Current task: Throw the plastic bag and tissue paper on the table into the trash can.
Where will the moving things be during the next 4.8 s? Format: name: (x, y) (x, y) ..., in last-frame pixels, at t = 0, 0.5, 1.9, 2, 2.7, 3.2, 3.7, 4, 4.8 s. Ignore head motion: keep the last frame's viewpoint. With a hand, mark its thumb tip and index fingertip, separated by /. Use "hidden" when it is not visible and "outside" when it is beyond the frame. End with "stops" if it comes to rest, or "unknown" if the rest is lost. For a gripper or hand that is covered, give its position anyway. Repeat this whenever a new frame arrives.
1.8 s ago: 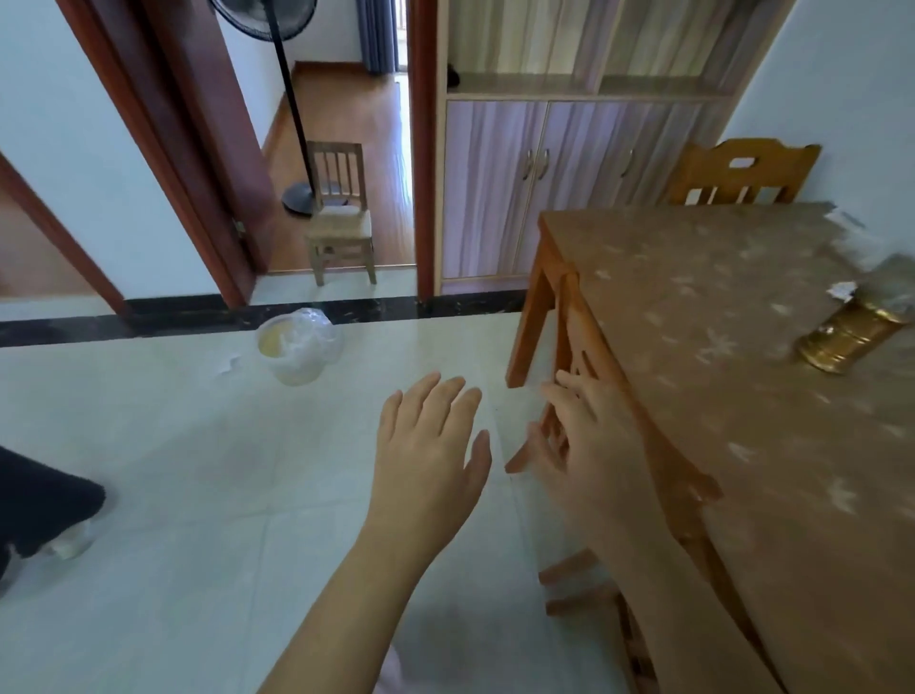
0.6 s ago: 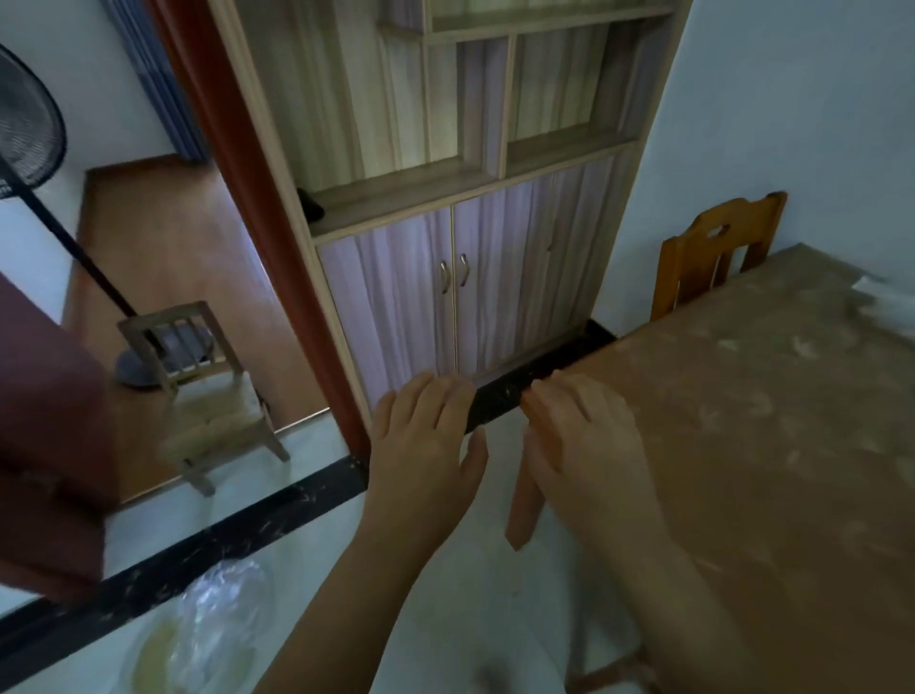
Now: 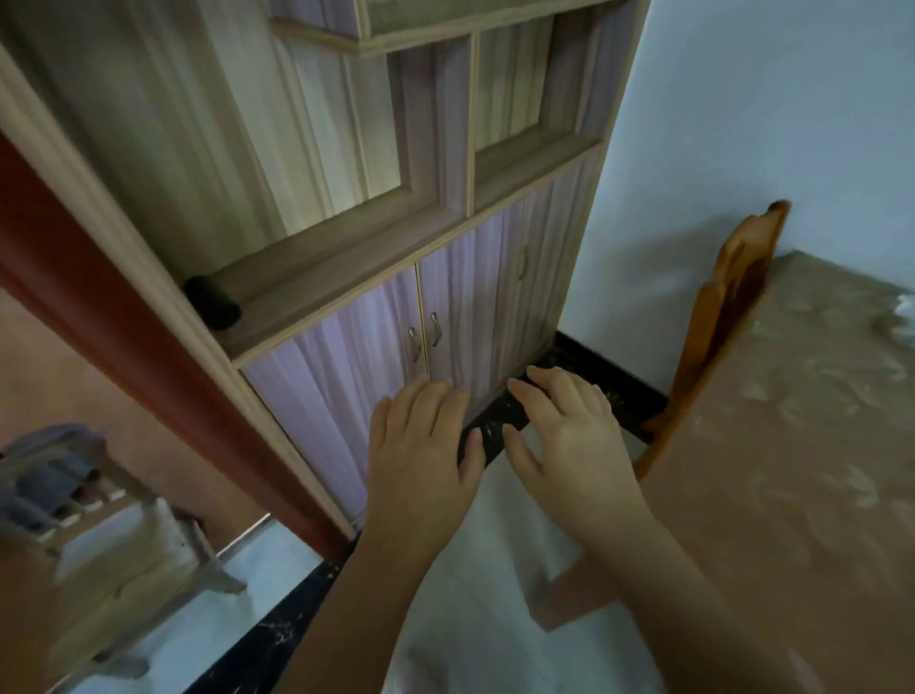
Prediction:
translucent white plastic bag: (904, 318) (904, 318) (904, 318) (904, 318) (904, 318) (904, 318) outside outside outside
left hand: (471, 428)/(459, 396) (528, 286)/(529, 268) (885, 190)/(901, 191) (907, 195)/outside outside outside outside outside outside
right hand: (512, 427)/(518, 388) (556, 305)/(572, 277) (892, 242)/outside outside outside outside outside outside outside

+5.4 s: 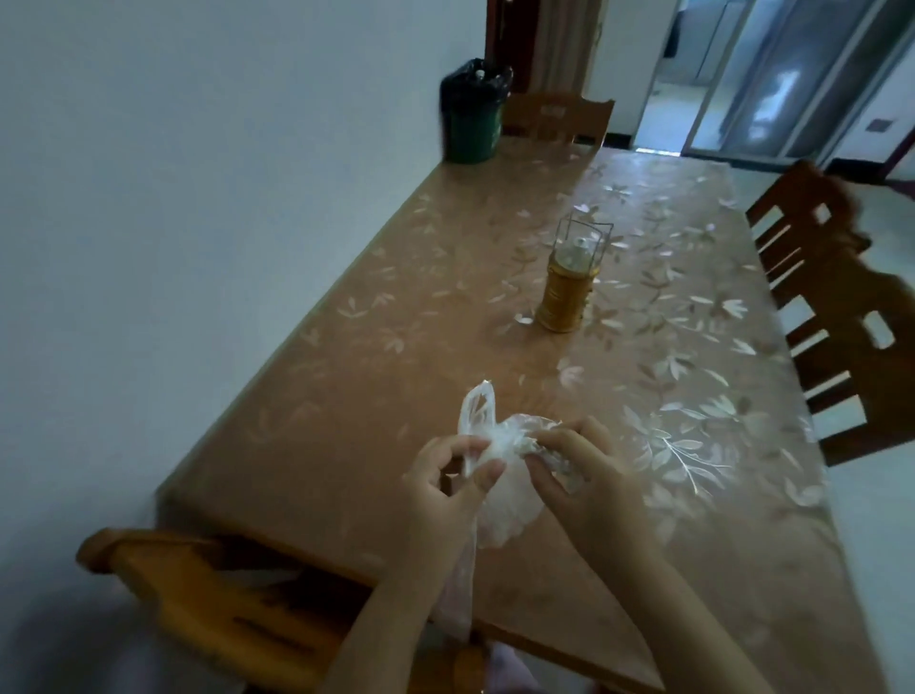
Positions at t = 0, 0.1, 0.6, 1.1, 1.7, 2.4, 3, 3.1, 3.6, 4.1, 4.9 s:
translucent white plastic bag: (503, 479) (544, 505) outside outside outside outside outside outside outside (904, 88) (740, 59)
crumpled white tissue: (543, 452) (592, 485) outside outside outside outside outside outside outside outside (768, 25)
left hand: (505, 462)/(495, 444) (549, 487)/(538, 470) outside outside outside outside outside outside outside (906, 73)/outside (740, 46)/(745, 41)
right hand: (529, 460)/(527, 445) (570, 490)/(571, 473) outside outside outside outside outside outside outside outside (757, 35)/(755, 34)

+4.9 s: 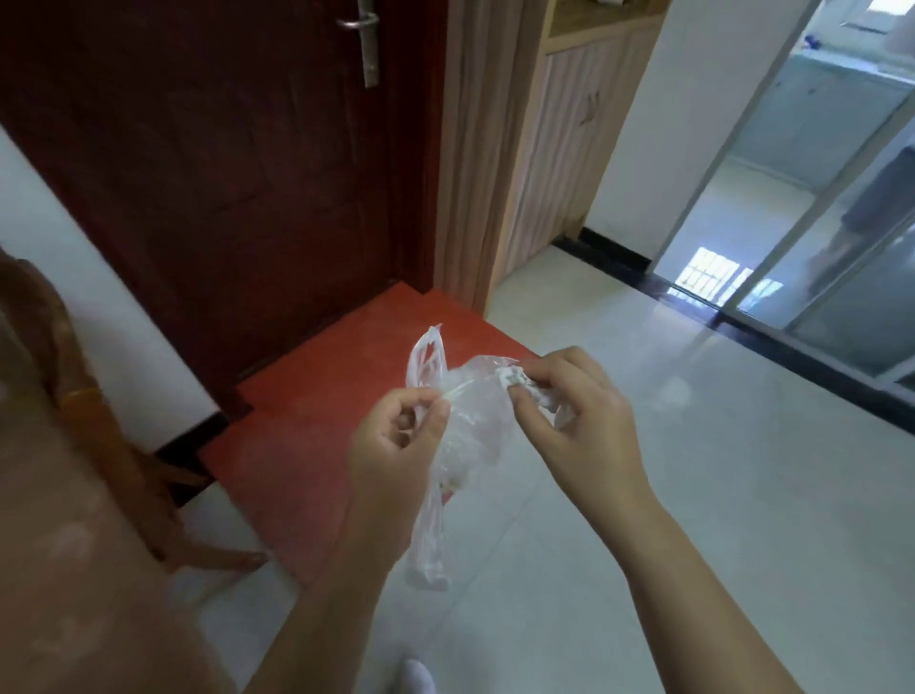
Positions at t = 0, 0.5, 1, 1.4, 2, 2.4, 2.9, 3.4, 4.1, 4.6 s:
translucent white plastic bag: (466, 426) (351, 266) (215, 200) (31, 141) outside outside outside outside outside outside
crumpled white tissue: (530, 389) (397, 229) (256, 157) (76, 100) outside outside outside outside outside outside
left hand: (441, 403)/(447, 400) (329, 244)/(330, 240) (180, 185)/(181, 173) outside outside outside outside outside outside outside
right hand: (516, 387)/(514, 380) (383, 228)/(378, 220) (245, 160)/(234, 149) (62, 97)/(56, 97) outside outside outside outside outside outside

